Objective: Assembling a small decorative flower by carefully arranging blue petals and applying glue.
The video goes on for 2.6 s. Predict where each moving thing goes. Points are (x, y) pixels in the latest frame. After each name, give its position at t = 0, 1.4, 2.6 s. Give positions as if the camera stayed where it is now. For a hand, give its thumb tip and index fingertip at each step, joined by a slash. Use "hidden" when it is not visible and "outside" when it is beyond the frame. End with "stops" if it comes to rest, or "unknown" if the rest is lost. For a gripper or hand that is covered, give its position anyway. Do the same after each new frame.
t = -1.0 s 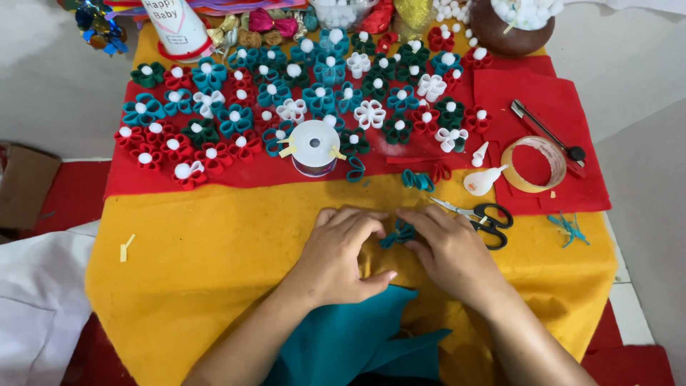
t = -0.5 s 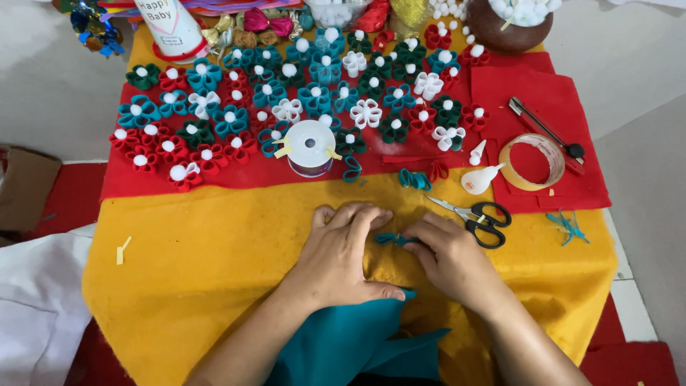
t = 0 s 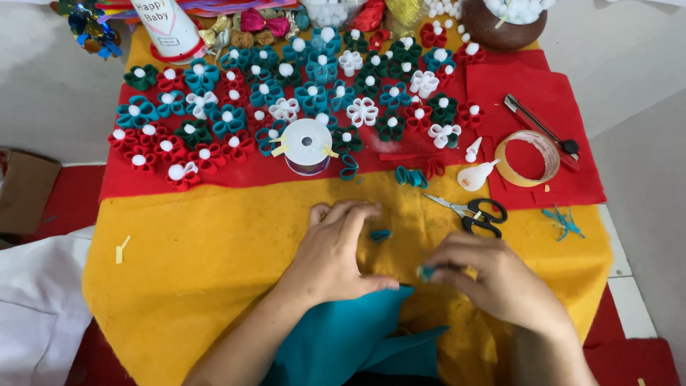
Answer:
bunch of teal felt scraps: (426, 273) (388, 261) (565, 214)
left hand: (397, 290)/(376, 216) (361, 233)/(366, 194) (343, 232)/(357, 208)
right hand: (431, 278)/(424, 272) (389, 248)/(388, 261) (601, 225)/(600, 219)

